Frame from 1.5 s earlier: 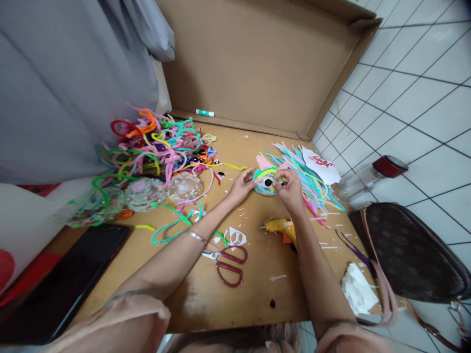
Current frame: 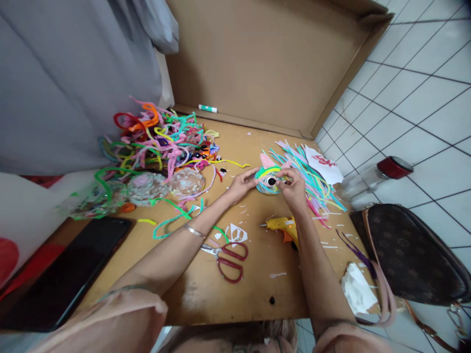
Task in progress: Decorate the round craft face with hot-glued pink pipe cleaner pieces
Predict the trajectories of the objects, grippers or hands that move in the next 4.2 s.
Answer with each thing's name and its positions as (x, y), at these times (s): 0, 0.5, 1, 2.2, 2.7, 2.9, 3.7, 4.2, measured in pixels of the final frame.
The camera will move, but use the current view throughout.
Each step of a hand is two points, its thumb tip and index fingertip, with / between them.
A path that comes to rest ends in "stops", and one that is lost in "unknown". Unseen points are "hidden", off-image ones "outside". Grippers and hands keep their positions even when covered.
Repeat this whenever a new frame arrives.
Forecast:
left hand: (262, 182)/(262, 169) (262, 182)/(261, 170) (263, 181)/(260, 171) (260, 181)/(260, 179) (260, 181)/(260, 179) (261, 180)/(260, 179) (264, 180)/(256, 178) (262, 180)/(257, 178)

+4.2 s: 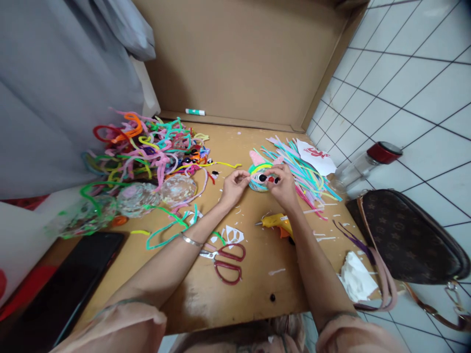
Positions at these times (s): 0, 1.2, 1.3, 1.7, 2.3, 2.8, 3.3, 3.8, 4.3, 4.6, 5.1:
pink pipe cleaner loop: (260, 176) (257, 175) (256, 175) (254, 173) (247, 200) (247, 208) (248, 215) (244, 215) (233, 204) stops
yellow hot glue gun: (277, 223) (277, 223) (277, 223) (277, 223) (277, 223) (277, 223) (277, 223) (280, 223) (292, 207) (278, 186) (274, 194)
left hand: (253, 178)/(248, 177) (252, 176)/(249, 178) (251, 175)/(248, 178) (246, 171)/(242, 174) (237, 198)/(235, 202) (236, 205)/(236, 207) (252, 217)/(252, 220) (241, 208)/(251, 210) (232, 199)/(237, 200) (240, 205)/(237, 200) (243, 207)/(240, 204)
right hand: (267, 182)/(262, 176) (263, 181)/(263, 172) (262, 181)/(263, 172) (262, 182)/(263, 174) (262, 179)/(262, 170) (255, 214)/(254, 214) (247, 234)/(244, 226) (275, 229)/(293, 227) (289, 216)/(301, 212) (276, 196)/(283, 193) (274, 201)/(279, 203)

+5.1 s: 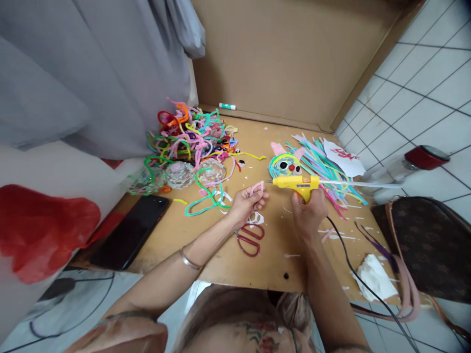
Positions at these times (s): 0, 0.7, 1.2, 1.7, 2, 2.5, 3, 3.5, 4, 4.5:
pink pipe cleaner loop: (258, 188) (257, 188) (259, 189) (259, 189) (259, 189) (259, 188) (255, 186) (249, 182) stops
yellow hot glue gun: (297, 184) (293, 185) (296, 185) (294, 186) (295, 186) (294, 186) (299, 187) (284, 192) stops
left hand: (268, 192)/(264, 190) (270, 193)/(266, 190) (270, 194)/(268, 192) (271, 194)/(269, 193) (271, 194)/(269, 192) (271, 193)/(269, 193) (257, 182)/(263, 186) (248, 178)/(255, 177) stops
right hand: (297, 192)/(302, 194) (296, 193)/(299, 193) (298, 193)/(301, 195) (298, 194)/(300, 193) (298, 194)/(300, 197) (298, 194)/(299, 195) (298, 195)/(302, 192) (285, 199)/(291, 194) stops

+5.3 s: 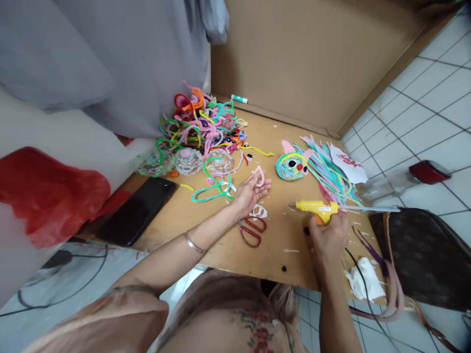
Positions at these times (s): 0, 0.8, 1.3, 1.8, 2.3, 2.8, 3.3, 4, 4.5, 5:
pink pipe cleaner loop: (259, 176) (275, 191) (283, 186) (289, 176) (293, 176) (293, 170) (293, 166) stops
yellow hot glue gun: (318, 209) (326, 230) stops
left hand: (257, 173)/(266, 172) (277, 187)/(286, 188) (275, 180)/(288, 195) (284, 175)/(282, 177) (289, 179)/(291, 165) (289, 172)/(291, 160) (289, 168)/(290, 159) stops
right hand: (313, 214)/(322, 215) (285, 203)/(276, 197) (290, 192)/(284, 192) (293, 175)/(295, 180) (292, 176)/(293, 178) (294, 169)/(295, 172) (295, 170)/(296, 169) (302, 166)/(303, 159) (298, 170)/(297, 160) (294, 169)/(293, 162)

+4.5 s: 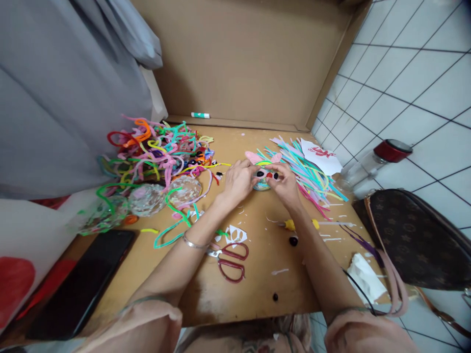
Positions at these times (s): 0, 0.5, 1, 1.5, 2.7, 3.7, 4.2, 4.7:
left hand: (257, 179)/(260, 169) (257, 180)/(260, 169) (257, 180)/(260, 170) (246, 174)/(244, 166) (254, 177)/(249, 176) (253, 179)/(254, 169) stops

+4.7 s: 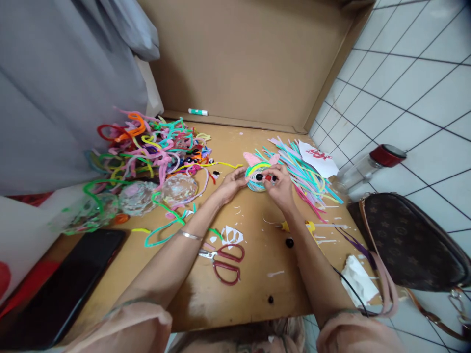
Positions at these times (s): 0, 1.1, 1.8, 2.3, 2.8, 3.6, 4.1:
right hand: (264, 180)/(261, 175) (266, 181)/(261, 177) (267, 180)/(264, 176) (267, 177)/(264, 176) (268, 179)/(270, 174) (266, 179)/(276, 172) (267, 179)/(275, 172)

